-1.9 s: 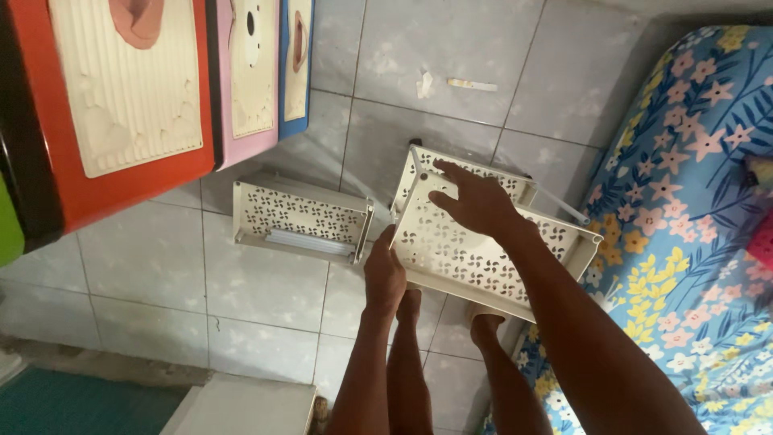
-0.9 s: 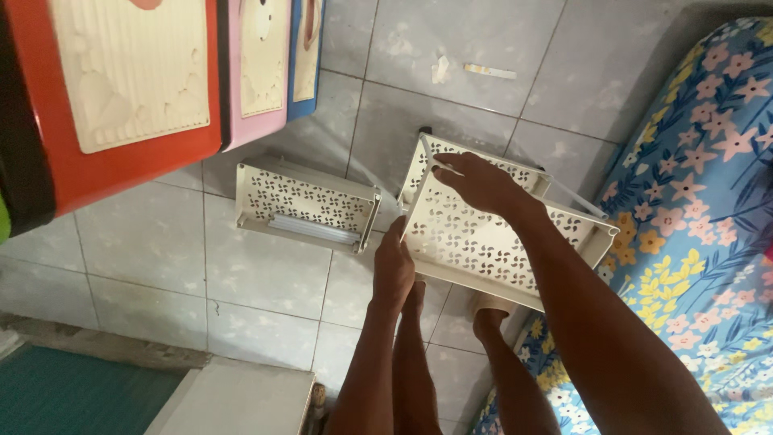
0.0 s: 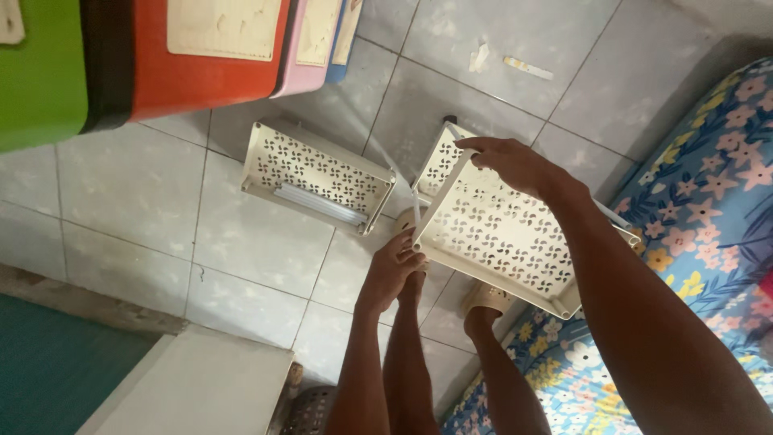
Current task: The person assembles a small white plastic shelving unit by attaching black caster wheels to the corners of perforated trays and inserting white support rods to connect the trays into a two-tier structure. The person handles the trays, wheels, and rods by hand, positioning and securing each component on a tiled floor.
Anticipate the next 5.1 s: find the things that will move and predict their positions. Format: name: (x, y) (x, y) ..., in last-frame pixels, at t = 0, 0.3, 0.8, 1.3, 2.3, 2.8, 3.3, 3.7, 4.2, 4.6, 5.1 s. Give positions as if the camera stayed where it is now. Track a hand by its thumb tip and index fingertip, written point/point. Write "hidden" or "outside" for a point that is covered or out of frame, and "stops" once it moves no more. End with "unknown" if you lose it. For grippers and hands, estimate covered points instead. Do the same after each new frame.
white perforated plastic tray: (519, 230) (517, 231) (504, 227) (500, 223) (511, 243) (526, 238) (525, 237) (523, 233) stops
left hand: (423, 255)/(417, 229) (426, 256)/(421, 227) (418, 245)/(417, 224) (415, 250)/(415, 229) (397, 244)/(397, 223) (422, 233)/(416, 220) (433, 234)/(424, 222) (430, 231)/(421, 225) stops
right hand: (474, 159)/(458, 145) (475, 158)/(459, 142) (474, 149)/(455, 134) (468, 156)/(472, 143) (518, 202)/(531, 164) (656, 254)/(654, 236) (629, 248)/(635, 219) (636, 247)/(632, 215) (653, 240)/(633, 209) stops

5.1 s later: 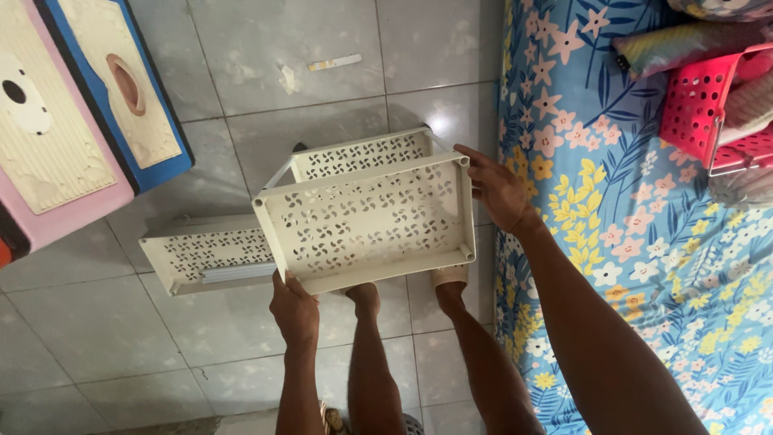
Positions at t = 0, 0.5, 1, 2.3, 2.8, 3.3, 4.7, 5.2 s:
white perforated plastic tray: (368, 224) (367, 222) (366, 219) (362, 227) (365, 225) (365, 226) (348, 234) (349, 232)
left hand: (288, 272)/(290, 267) (289, 273)/(292, 270) (288, 272)/(289, 269) (274, 231)/(278, 197) (278, 225)/(282, 199) (276, 219)/(280, 198) (274, 214)/(277, 190) (275, 215)/(276, 191)
right hand: (473, 168)/(455, 148) (467, 162)/(450, 147) (466, 165)/(452, 149) (470, 172)/(456, 155) (479, 174)/(461, 155) (468, 171)/(459, 157) (258, 207)/(275, 199) (265, 208)/(273, 196)

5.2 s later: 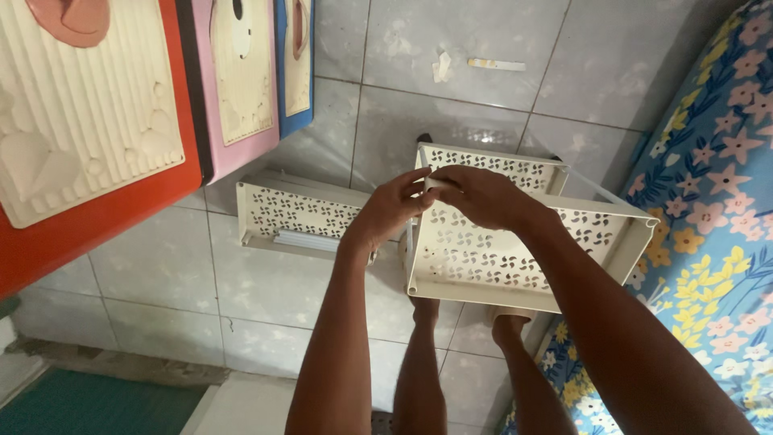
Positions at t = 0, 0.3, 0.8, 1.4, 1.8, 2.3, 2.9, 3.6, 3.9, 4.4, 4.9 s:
white perforated plastic tray: (524, 248) (523, 249) (520, 253) (544, 244) (542, 247) (520, 241) (556, 243) (503, 226) (503, 226) (494, 218) (500, 219)
left hand: (435, 200)/(430, 172) (435, 201)/(436, 173) (433, 197)/(430, 174) (445, 180)/(441, 166) (440, 179)/(425, 156) (545, 317)/(536, 316) (566, 289)/(557, 284) (414, 294)/(398, 281) (383, 274)/(383, 251) (378, 263)/(385, 246) (383, 263)/(389, 249)
right hand: (435, 191)/(432, 178) (433, 192)/(423, 177) (503, 186)/(507, 159) (674, 210)/(638, 199) (678, 225)/(666, 202) (591, 307)/(574, 291) (601, 301)/(589, 279) (505, 313)/(502, 317) (416, 308)/(425, 295) (368, 279)/(374, 272) (376, 283)/(383, 274)

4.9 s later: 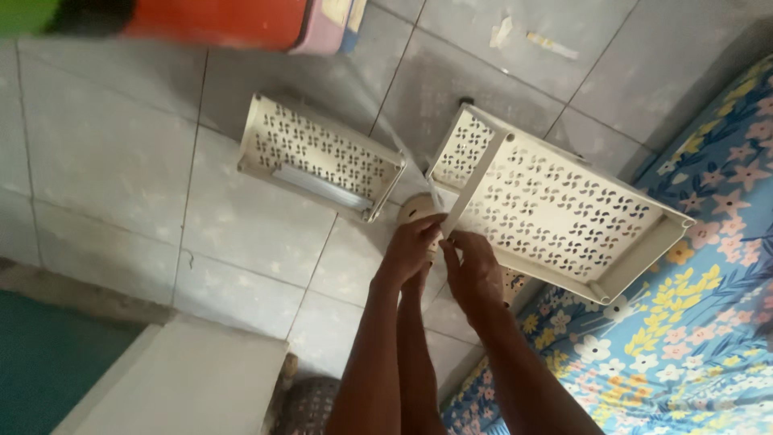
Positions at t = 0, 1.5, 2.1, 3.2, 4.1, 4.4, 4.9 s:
white perforated plastic tray: (563, 215) (556, 237) (566, 238) (548, 228) (547, 195) stops
left hand: (438, 229)/(445, 218) (545, 138)/(539, 145) (553, 142)/(537, 125) (483, 201)/(471, 198) (377, 258)/(376, 247) (344, 239)/(344, 230) (338, 224)/(330, 208)
right hand: (444, 245)/(452, 237) (699, 226)/(674, 220) (727, 237)/(693, 231) (637, 269)/(628, 276) (422, 266)/(424, 259) (362, 217)/(365, 207) (347, 203)/(353, 183)

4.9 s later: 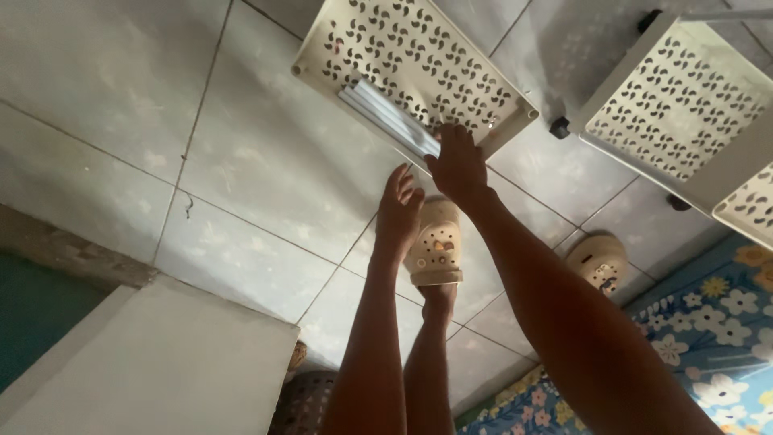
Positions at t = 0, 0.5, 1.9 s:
white support rod: hidden (406, 135) outside
white support rod: hidden (400, 139) (716, 221)
left hand: (420, 191)/(406, 164) (413, 180)/(400, 164) outside/(732, 170)
right hand: (426, 159)/(439, 131) (434, 178)/(440, 168) outside

